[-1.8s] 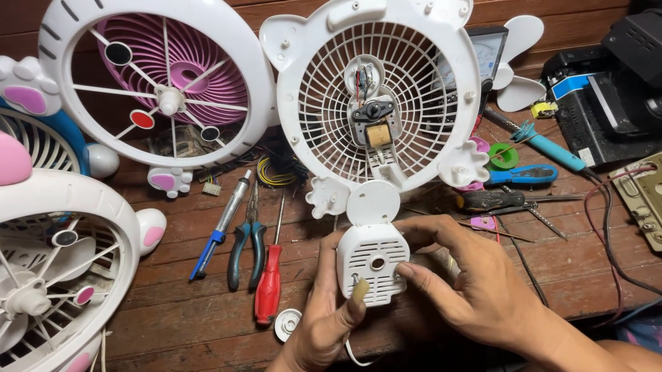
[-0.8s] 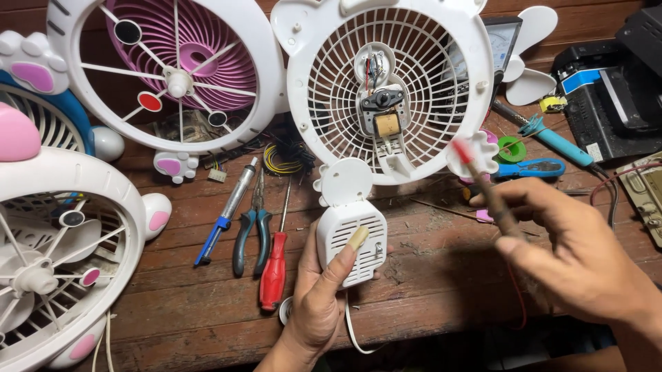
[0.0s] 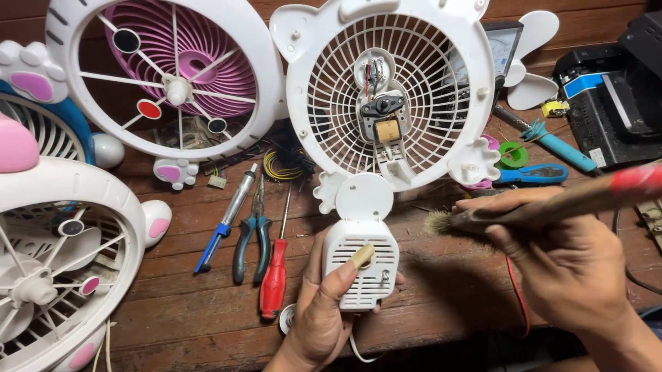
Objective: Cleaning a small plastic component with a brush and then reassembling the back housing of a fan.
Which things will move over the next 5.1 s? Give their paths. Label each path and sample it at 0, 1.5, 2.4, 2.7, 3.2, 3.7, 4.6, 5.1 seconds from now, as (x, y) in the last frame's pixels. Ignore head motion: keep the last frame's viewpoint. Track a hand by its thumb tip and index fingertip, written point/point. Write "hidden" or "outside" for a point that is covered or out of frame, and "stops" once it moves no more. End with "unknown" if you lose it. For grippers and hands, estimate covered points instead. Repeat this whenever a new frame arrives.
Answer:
white slotted plastic motor cover: (362, 251) (368, 229) (373, 231) (375, 232) (370, 228) (370, 230) (380, 91) (378, 99)
wooden paintbrush with red tip: (528, 214) (472, 246) (491, 251) stops
left hand: (356, 263)/(364, 231) (334, 238)/(351, 205) (334, 236)/(372, 210) (338, 240)/(367, 212) (334, 240)/(364, 211) (335, 237)/(354, 201) (320, 206)/(315, 174) (356, 198)/(306, 150)
right hand: (491, 228)/(484, 206) (478, 255)/(482, 240) (402, 244)/(407, 218) (401, 245)/(403, 211) (397, 239)/(398, 206) (376, 287)/(372, 203) (397, 150)/(394, 40) (396, 149)/(384, 53)

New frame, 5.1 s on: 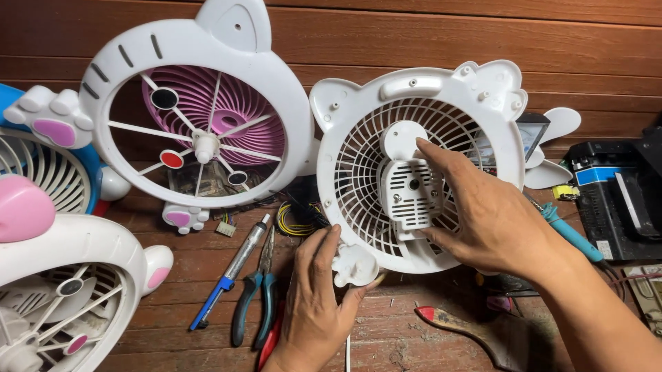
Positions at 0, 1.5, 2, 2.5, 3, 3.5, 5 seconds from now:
white slotted plastic motor cover: (411, 184) (408, 181) (407, 181) (406, 182) (408, 182) (410, 183) (428, 176)
left hand: (377, 278)/(334, 228) (376, 284)/(353, 240) (378, 284)/(353, 240) (377, 286)/(354, 242) (377, 287)/(357, 244) stops
right hand: (422, 234)/(424, 144) (417, 230)/(404, 151) (414, 224)/(402, 150) (401, 230)/(405, 150) (411, 233)/(405, 147) (418, 230)/(407, 150) (432, 229)/(428, 139)

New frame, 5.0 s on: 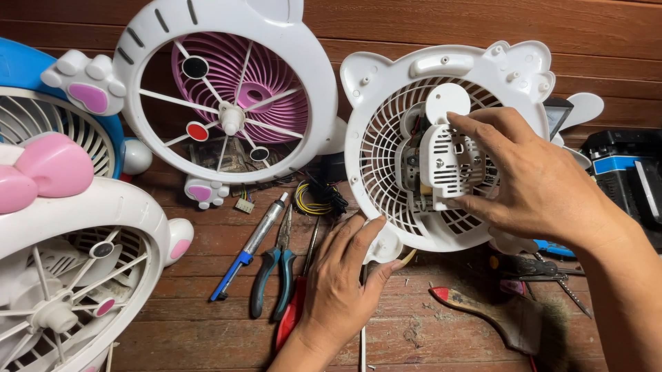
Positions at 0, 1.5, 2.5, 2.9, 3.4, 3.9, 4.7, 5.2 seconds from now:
white slotted plastic motor cover: (450, 152) (427, 161) (435, 166) (438, 167) (437, 166) (442, 167) (448, 163) (446, 163)
white cat-shaped fan back housing with motor: (442, 151) (442, 151) (442, 152) (442, 152) (442, 152) (451, 151) (463, 150) (460, 150)
left hand: (397, 260)/(381, 219) (396, 260)/(380, 218) (436, 225)/(441, 151) (424, 211)/(449, 132) (423, 214)/(452, 136) (428, 210)/(459, 134) (446, 210)/(454, 133) (456, 207)/(457, 134)
right hand: (452, 205)/(452, 115) (425, 208)/(425, 129) (436, 208)/(444, 118) (480, 175)/(454, 143) (538, 190)/(629, 129) (518, 205)/(516, 187) (516, 206)/(520, 180) (511, 205)/(520, 179)

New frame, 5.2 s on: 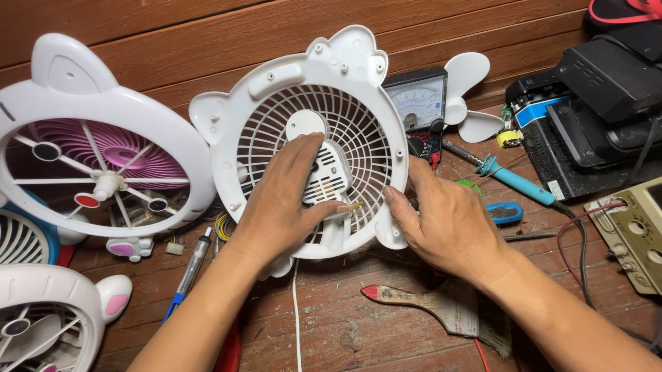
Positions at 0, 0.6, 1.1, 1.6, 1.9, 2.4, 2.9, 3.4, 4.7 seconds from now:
left hand: (346, 208)/(322, 137) (340, 213)/(309, 132) (320, 208)/(300, 131) (323, 212)/(298, 132) (324, 209)/(300, 131) (328, 214)/(301, 132) (330, 217)/(301, 132) (307, 210)/(300, 125) (324, 213)/(317, 138)
right hand: (391, 194)/(403, 164) (349, 165)/(346, 164) (327, 171)/(338, 176) (347, 169)/(350, 165) (349, 167)/(350, 163) (348, 160)/(351, 162) (346, 157)/(353, 167) (318, 191)/(322, 197) (324, 187)/(320, 176)

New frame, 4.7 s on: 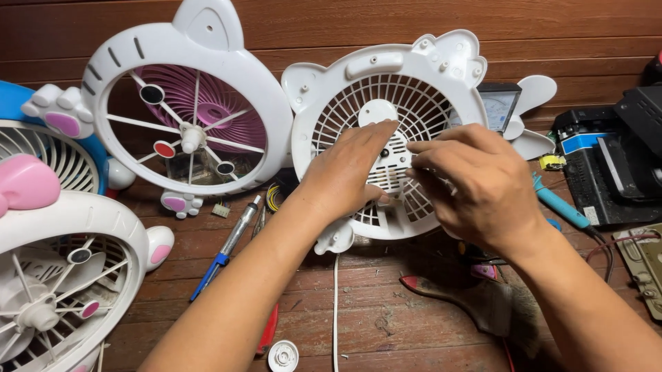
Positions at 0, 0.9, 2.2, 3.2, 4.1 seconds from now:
white slotted plastic motor cover: (389, 156) (390, 156) (390, 156) (393, 168) (356, 239)
white cat-shaped fan back housing with motor: (387, 144) (387, 144) (383, 143) (400, 158) (361, 235)
left hand: (382, 198)/(394, 125) (396, 201)/(397, 124) (390, 204)/(398, 124) (399, 202)/(369, 109) (287, 254)/(309, 217)
right hand: (413, 168)/(415, 156) (430, 198)/(426, 187) (447, 175)/(467, 150) (480, 181)/(472, 171) (432, 184)/(447, 140)

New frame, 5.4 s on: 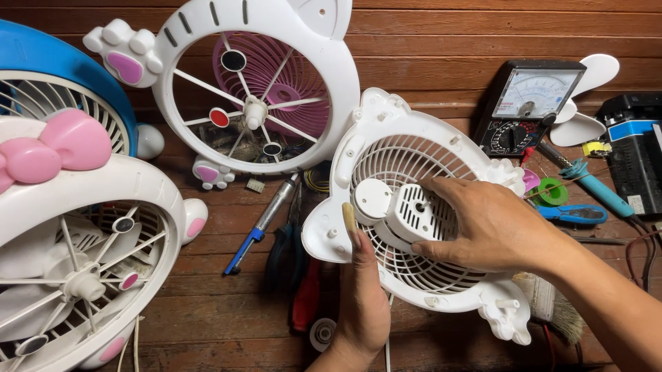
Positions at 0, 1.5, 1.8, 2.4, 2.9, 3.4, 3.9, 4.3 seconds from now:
left hand: (353, 230)/(376, 186) (361, 229)/(360, 193) (354, 230)/(359, 190) (358, 227)/(363, 189) (368, 233)/(380, 197) (349, 241)/(366, 205) (347, 245)/(367, 214) (348, 243)/(361, 213)
right hand: (415, 248)/(421, 177) (402, 255)/(426, 192) (402, 254)/(435, 206) (418, 252)/(419, 180) (415, 246)/(418, 180) (411, 250)/(420, 179) (414, 257)/(423, 186) (418, 256)/(451, 221)

